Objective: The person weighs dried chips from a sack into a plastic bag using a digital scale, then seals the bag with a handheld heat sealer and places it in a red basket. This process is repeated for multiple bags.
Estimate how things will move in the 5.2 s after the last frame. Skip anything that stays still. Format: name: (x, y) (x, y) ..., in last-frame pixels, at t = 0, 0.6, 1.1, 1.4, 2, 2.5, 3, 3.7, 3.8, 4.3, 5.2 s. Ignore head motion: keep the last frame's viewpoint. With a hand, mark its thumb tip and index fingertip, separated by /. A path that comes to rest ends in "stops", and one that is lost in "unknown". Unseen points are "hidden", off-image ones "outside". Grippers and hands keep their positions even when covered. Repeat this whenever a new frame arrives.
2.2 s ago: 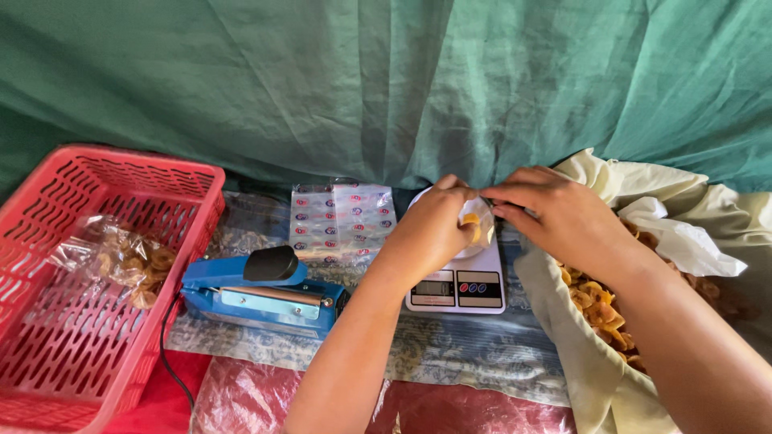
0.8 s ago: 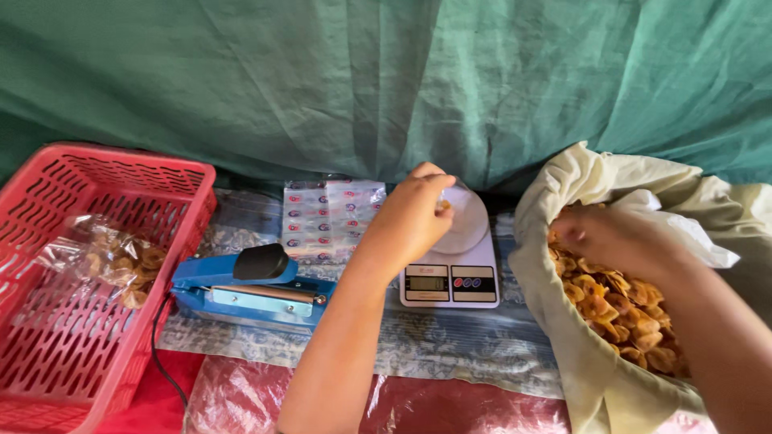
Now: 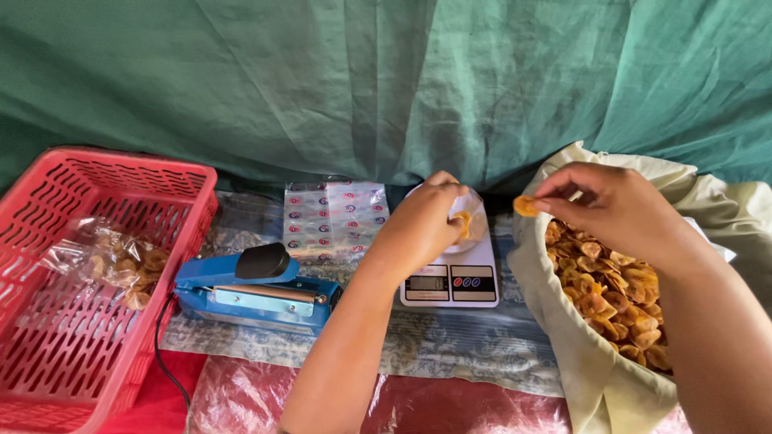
clear plastic bag of chips: (468, 222) (468, 222) (452, 205) (453, 206) (475, 224) (468, 225) (462, 227) (468, 218) (464, 201) (470, 227) (468, 225)
dried chip: (526, 206) (480, 212) hidden hidden hidden hidden hidden hidden hidden hidden hidden
dried chip: hidden hidden hidden (615, 284) (540, 203) (484, 191) hidden hidden hidden hidden hidden
left hand: (456, 221)/(464, 193) (461, 216)/(465, 191) (451, 205)/(454, 178) (450, 204)/(452, 177) (464, 225)/(474, 195) (464, 220)/(469, 192) (455, 222)/(472, 194) (448, 201)/(460, 195) (447, 197)/(459, 189) (453, 238)/(464, 231) (448, 222)/(448, 216)
right hand: (547, 204)/(541, 196) (479, 204)/(476, 195) (569, 228)/(569, 229) (604, 301)/(594, 278) (543, 220)/(531, 211) (483, 203)/(475, 184) (502, 222)/(471, 208) (503, 222)/(507, 225) (499, 209)/(493, 200) (507, 245)/(474, 245) (603, 251)/(592, 240)

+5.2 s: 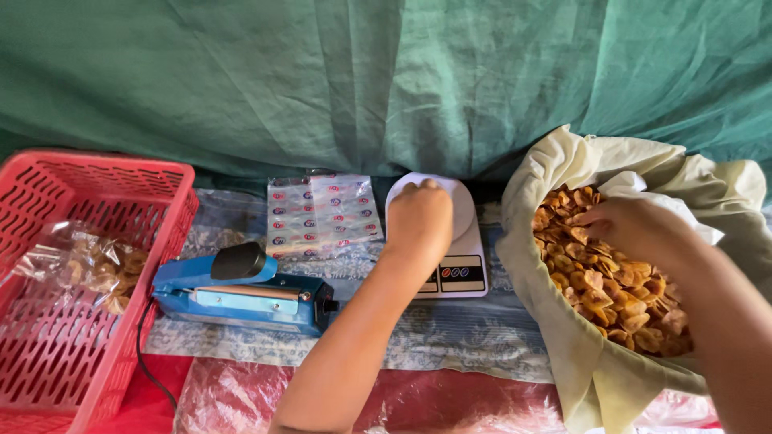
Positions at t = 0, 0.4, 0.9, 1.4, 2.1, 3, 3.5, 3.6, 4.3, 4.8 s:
clear plastic bag of chips: (454, 215) (453, 214) (459, 228) (442, 204) (442, 211) (451, 205) (446, 203) (447, 202) (455, 203) (448, 208)
left hand: (434, 213)/(435, 207) (439, 188)/(449, 178) (453, 208)/(462, 195) (429, 183)/(440, 171) (425, 190)/(437, 178) (430, 219)/(443, 216) (426, 218)/(441, 215) (431, 221)/(444, 217) (436, 234)/(456, 224) (417, 211)/(426, 210)
right hand: (592, 236)/(581, 226) (588, 224)/(582, 216) (479, 216)/(468, 200) (610, 246)/(604, 230) (442, 190)/(444, 179) (486, 235)/(478, 221) (538, 212)/(532, 196) (517, 225)/(504, 210) (598, 240)/(596, 234) (470, 251)/(463, 241)

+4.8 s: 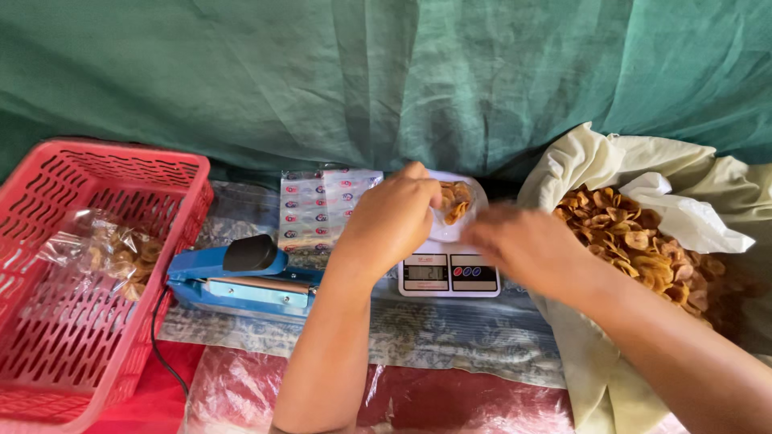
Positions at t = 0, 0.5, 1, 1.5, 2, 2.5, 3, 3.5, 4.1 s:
clear plastic bag of chips: (454, 205) (453, 201) (455, 199) (456, 200) (480, 217) (470, 222) (462, 205) stops
dried chip: hidden hidden hidden hidden (621, 219) (486, 196) hidden hidden hidden
left hand: (421, 208)/(430, 207) (434, 218)/(442, 221) (437, 228)/(451, 226) (439, 218)/(445, 212) (458, 196)/(470, 188) (455, 205)/(470, 186) (439, 190)/(453, 171) (444, 190)/(458, 172) (450, 196)/(463, 177)
right hand: (475, 250)/(468, 239) (571, 248)/(563, 232) (590, 283)/(598, 265) (638, 225)/(634, 216) (626, 218)/(621, 209) (496, 203)/(493, 184) (605, 209)/(584, 202) (597, 216)/(588, 207) (521, 185)/(518, 171)

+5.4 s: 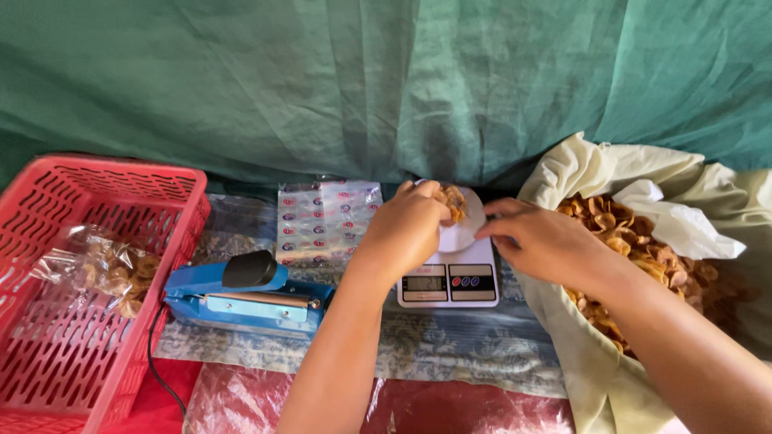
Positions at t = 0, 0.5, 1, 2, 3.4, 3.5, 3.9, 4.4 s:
clear plastic bag of chips: (454, 207) (446, 204) (463, 210) (473, 189) (458, 168) (456, 171) (439, 185) (476, 179)
left hand: (430, 225)/(447, 224) (434, 230)/(449, 225) (426, 217)/(426, 216) (471, 182)/(452, 176) (433, 150)/(442, 145) (422, 143)/(434, 142) (429, 147)/(432, 148) (444, 156)/(453, 159)
right hand: (504, 245)/(480, 236) (512, 246)/(490, 233) (502, 215)/(501, 209) (505, 162)/(494, 148) (491, 155)/(477, 151) (495, 157)/(479, 154) (479, 163)/(463, 156) (518, 148)/(499, 132)

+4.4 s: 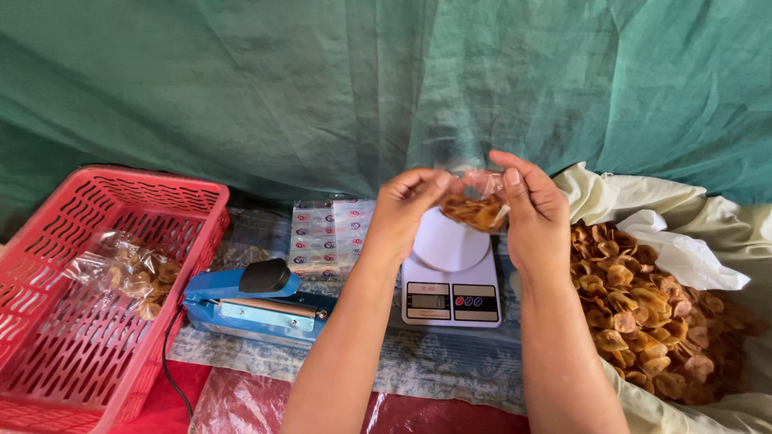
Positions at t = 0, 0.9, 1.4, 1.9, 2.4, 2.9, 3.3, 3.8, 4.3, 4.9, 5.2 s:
clear plastic bag of chips: (472, 199) (462, 192) (458, 194) (456, 196) (461, 188) (455, 184) (464, 190) (424, 223) (301, 283) (248, 310) (245, 311)
left hand: (442, 176)/(451, 179) (426, 169)/(431, 162) (428, 168)/(434, 163) (427, 166)/(431, 161) (429, 169)/(438, 170) (421, 167)/(427, 166) (433, 172)/(441, 171) (379, 216)/(385, 207) (265, 340)/(260, 316) (242, 331)/(237, 308) (249, 332)/(226, 312)
right hand: (510, 171)/(493, 156) (505, 175)/(491, 171) (489, 178)/(485, 169) (500, 177)/(494, 171) (525, 168)/(511, 161) (499, 178)/(491, 167) (500, 180)/(489, 173) (448, 189)/(433, 194) (287, 290)/(276, 272) (283, 344)/(247, 316) (284, 312)/(260, 282)

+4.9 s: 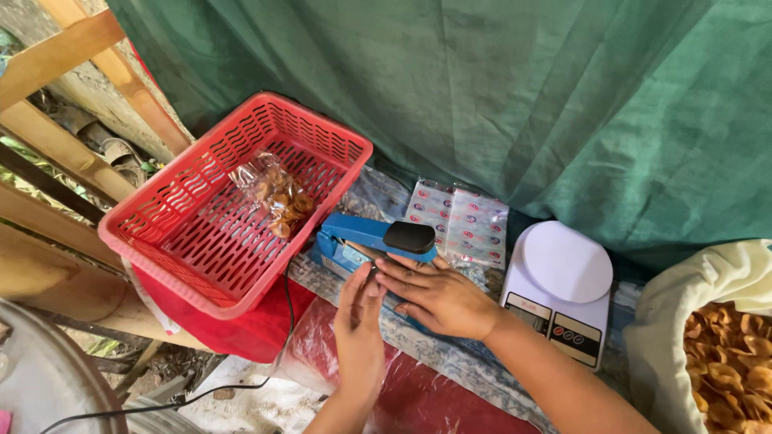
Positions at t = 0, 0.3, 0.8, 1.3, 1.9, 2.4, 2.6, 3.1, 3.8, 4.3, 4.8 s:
clear plastic bag of chips: (380, 271) (376, 271) (375, 272) (368, 270) (369, 268) (380, 264) (380, 264) (385, 236) (384, 234) stops
left hand: (373, 288)/(369, 266) (378, 291)/(360, 266) (381, 286)/(359, 261) (384, 284)/(344, 254) (385, 290)/(340, 253) (386, 290)/(340, 249) (389, 289)/(343, 247) (388, 291)/(342, 250) (387, 284)/(365, 260) (389, 284)/(353, 252) (392, 285)/(348, 253)
right hand: (402, 313)/(379, 276) (408, 284)/(393, 249) (392, 279)/(364, 249) (386, 272)/(356, 242) (398, 286)/(372, 257) (458, 226)/(441, 195) (414, 263)/(397, 228) (420, 283)/(410, 255) stops

